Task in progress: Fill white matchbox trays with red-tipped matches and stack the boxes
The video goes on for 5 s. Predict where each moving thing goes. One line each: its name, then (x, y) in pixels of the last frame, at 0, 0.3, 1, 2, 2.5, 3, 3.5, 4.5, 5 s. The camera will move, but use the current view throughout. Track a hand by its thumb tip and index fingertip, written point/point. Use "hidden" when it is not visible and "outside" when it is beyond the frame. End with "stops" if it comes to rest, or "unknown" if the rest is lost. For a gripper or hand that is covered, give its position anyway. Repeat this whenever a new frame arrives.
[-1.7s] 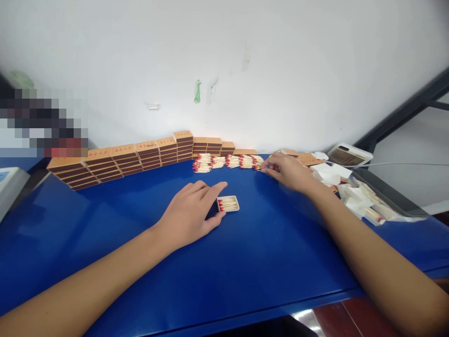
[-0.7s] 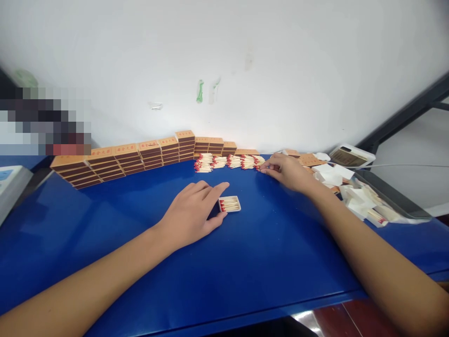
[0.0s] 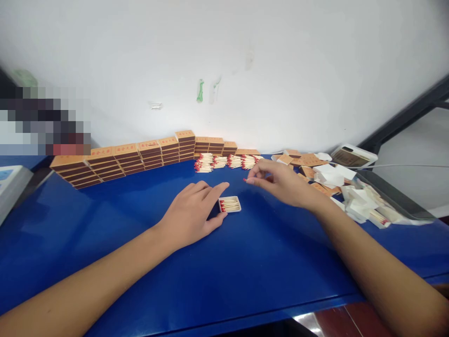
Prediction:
red-tipped match: (248, 180) (226, 201) hidden hidden hidden hidden hidden hidden hidden
red-tipped match: hidden hidden hidden (227, 191) (219, 178) (218, 178) (217, 179) hidden hidden
right hand: (246, 179)/(251, 183) (231, 199)/(232, 203) (269, 169)/(269, 171) (240, 194)/(240, 198) (244, 192)/(243, 192) (226, 178)/(227, 182) (219, 177)/(220, 180) (233, 183)/(237, 187) (263, 168)/(263, 168)

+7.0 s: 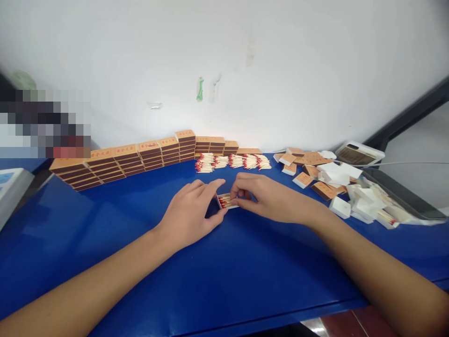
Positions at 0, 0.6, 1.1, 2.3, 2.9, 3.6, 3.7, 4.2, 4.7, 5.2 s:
right hand: (234, 199)/(234, 202) (266, 165)/(263, 167) (264, 170)/(266, 173) (268, 167)/(266, 170) (267, 167)/(266, 170) (269, 170)/(269, 173) (267, 170)/(268, 172) (235, 198)/(236, 201) (231, 200)/(230, 202) (269, 165)/(267, 168)

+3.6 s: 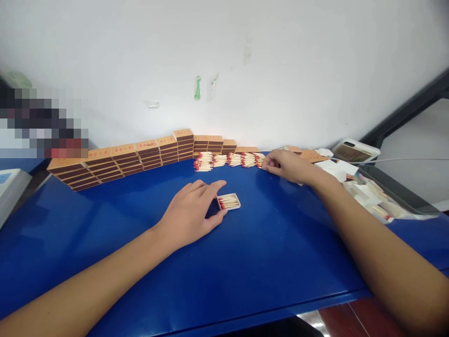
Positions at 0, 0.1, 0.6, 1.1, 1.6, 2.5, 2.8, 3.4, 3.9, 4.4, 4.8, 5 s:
right hand: (266, 168)/(267, 171) (265, 168)/(265, 170) (233, 196)/(234, 199) (230, 198)/(229, 200) (267, 164)/(265, 166) (266, 165)/(262, 166) (265, 165)/(263, 167) (264, 166)/(266, 169) (243, 177)/(246, 181) (230, 199)/(230, 200) (262, 165)/(261, 169) (268, 164)/(267, 167)

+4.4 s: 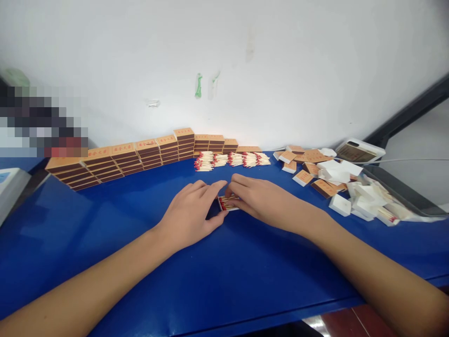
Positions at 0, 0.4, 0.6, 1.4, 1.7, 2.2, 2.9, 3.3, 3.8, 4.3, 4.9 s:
red-tipped match: hidden hidden hidden hidden hidden hidden hidden (246, 171) (226, 197) hidden hidden
right hand: (231, 200)/(231, 201) (264, 165)/(263, 169) (270, 164)/(269, 167) (256, 165)/(255, 168) (254, 164)/(253, 167) (255, 164)/(255, 168) (258, 165)/(257, 169) (251, 170)/(252, 173) (238, 193)/(236, 199) (235, 198)/(238, 201) (237, 181)/(240, 183)

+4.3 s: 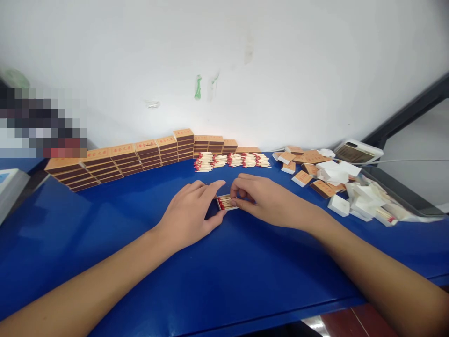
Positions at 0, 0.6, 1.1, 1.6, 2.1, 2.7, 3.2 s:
white matchbox tray filled with matches: (227, 202) (227, 198) (203, 166) (206, 175) (213, 179) stops
orange matchbox sleeve: hidden hidden (187, 202) (234, 173) stops
left hand: (223, 210)/(225, 184) (219, 205)/(224, 179) (199, 174)/(194, 147) (204, 182)/(200, 174) (210, 188)/(206, 176) (213, 188)/(206, 178) (216, 189)/(207, 177)
right hand: (234, 199)/(237, 202) (237, 182)/(239, 183) (191, 219)/(196, 199) (241, 182)/(237, 171) (239, 187)/(234, 173) (240, 180)/(235, 172) (240, 182)/(236, 173)

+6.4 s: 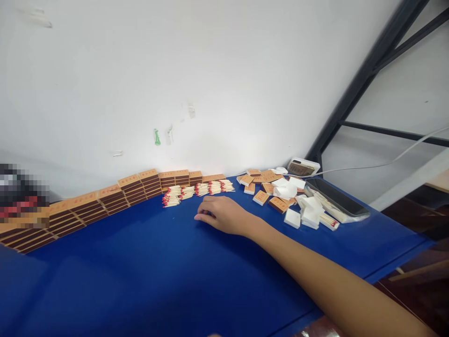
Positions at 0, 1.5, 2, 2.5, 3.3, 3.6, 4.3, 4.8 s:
empty white matchbox tray: hidden hidden hidden hidden (206, 190) (180, 229) (180, 237) (182, 237)
right hand: (196, 218)/(199, 217) (205, 205)/(208, 208) (241, 179)/(246, 183) (268, 191)/(278, 190) (207, 199)/(210, 201) (189, 236)/(193, 237) (234, 188)/(234, 191) (234, 191)/(235, 196)

